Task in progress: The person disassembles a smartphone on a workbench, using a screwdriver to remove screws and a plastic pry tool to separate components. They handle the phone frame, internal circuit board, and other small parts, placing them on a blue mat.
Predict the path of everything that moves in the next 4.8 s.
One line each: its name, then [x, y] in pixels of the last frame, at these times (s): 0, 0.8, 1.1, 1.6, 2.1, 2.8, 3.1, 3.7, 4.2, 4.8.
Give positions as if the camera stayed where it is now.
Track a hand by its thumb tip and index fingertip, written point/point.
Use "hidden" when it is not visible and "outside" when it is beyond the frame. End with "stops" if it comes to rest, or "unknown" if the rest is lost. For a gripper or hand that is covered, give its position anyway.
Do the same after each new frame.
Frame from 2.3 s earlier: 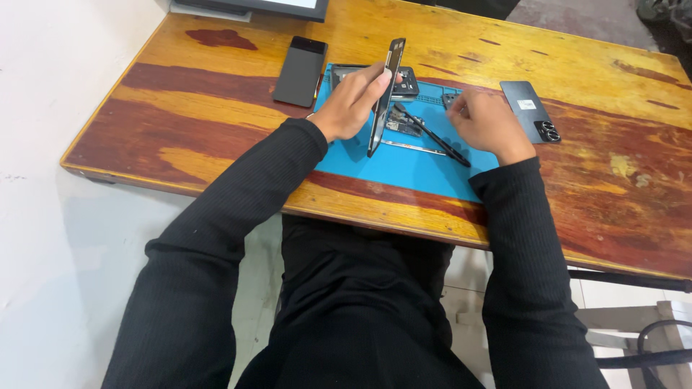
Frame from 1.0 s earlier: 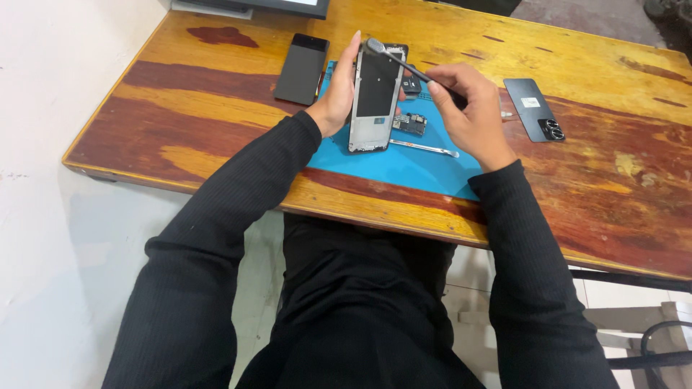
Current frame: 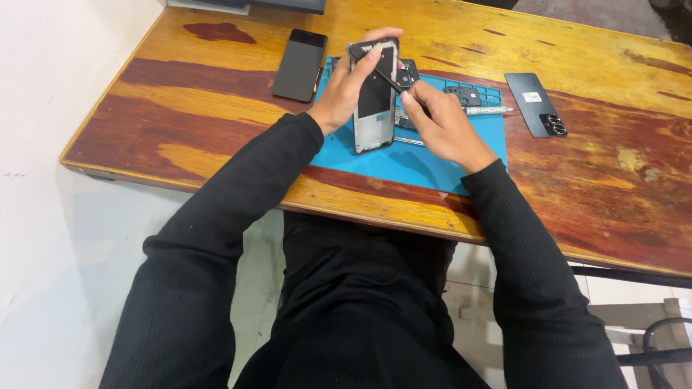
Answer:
smartphone frame with black and silver interior: [374, 97] [373, 98] [367, 94] [360, 87] [356, 77] [366, 91] [366, 93] [365, 93] [367, 97] [368, 102]
black cleaning brush: [393, 83] [394, 83] [393, 81] [398, 75] [399, 77] [391, 75] [384, 81] [382, 80] [386, 83] [424, 73]
left hand: [375, 51]/[400, 32] [382, 51]/[401, 32] [383, 52]/[393, 27] [378, 47]/[389, 30] [366, 33]/[375, 19] [335, 28]/[387, 37] [331, 28]/[385, 38] [332, 25]/[390, 37] [331, 29]/[394, 30] [345, 30]/[396, 35]
right hand: [403, 96]/[413, 112] [403, 97]/[412, 113] [404, 96]/[414, 113] [408, 93]/[417, 109] [407, 93]/[418, 109] [404, 94]/[414, 109] [393, 100]/[406, 112] [395, 96]/[405, 109] [398, 96]/[408, 109] [433, 81]/[440, 90]

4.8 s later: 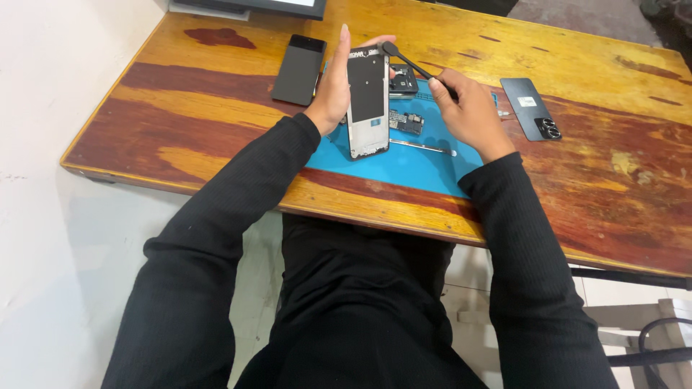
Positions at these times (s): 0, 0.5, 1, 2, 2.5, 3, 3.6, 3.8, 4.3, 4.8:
black cleaning brush: [423, 73] [403, 81] [415, 71] [447, 61] [434, 63] [427, 63] [439, 62] [428, 64] [440, 60] [440, 60]
left hand: [344, 31]/[395, 36] [348, 37]/[411, 38] [358, 45]/[421, 51] [354, 35]/[412, 47] [352, 38]/[411, 48] [351, 36]/[409, 50] [351, 38]/[404, 48] [351, 40]/[407, 51] [351, 38]/[406, 46] [342, 31]/[403, 39]
right hand: [432, 82]/[439, 90] [411, 90]/[416, 95] [425, 79]/[431, 69] [451, 62]/[463, 63] [438, 63]/[450, 70] [430, 66]/[443, 73] [440, 63]/[457, 68] [431, 66]/[450, 73] [445, 61]/[466, 65] [440, 62]/[457, 70]

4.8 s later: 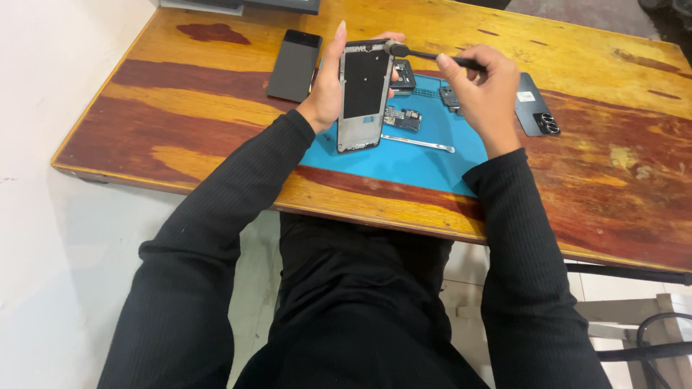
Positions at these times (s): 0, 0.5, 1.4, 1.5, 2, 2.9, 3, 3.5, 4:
black cleaning brush: [439, 58] [429, 65] [411, 68] [400, 78] [410, 70] [432, 67] [432, 67] [435, 65] [420, 83]
left hand: [339, 29]/[401, 38] [345, 37]/[403, 47] [334, 37]/[410, 51] [335, 39]/[411, 53] [344, 38]/[412, 50] [354, 39]/[412, 51] [354, 38]/[413, 51] [351, 38]/[406, 40] [327, 21]/[382, 18]
right hand: [439, 60]/[456, 69] [433, 66]/[449, 81] [414, 73]/[434, 85] [407, 80]/[427, 88] [414, 76]/[432, 86] [440, 67]/[453, 84] [438, 68]/[450, 85] [438, 69]/[449, 89] [423, 84]/[441, 102]

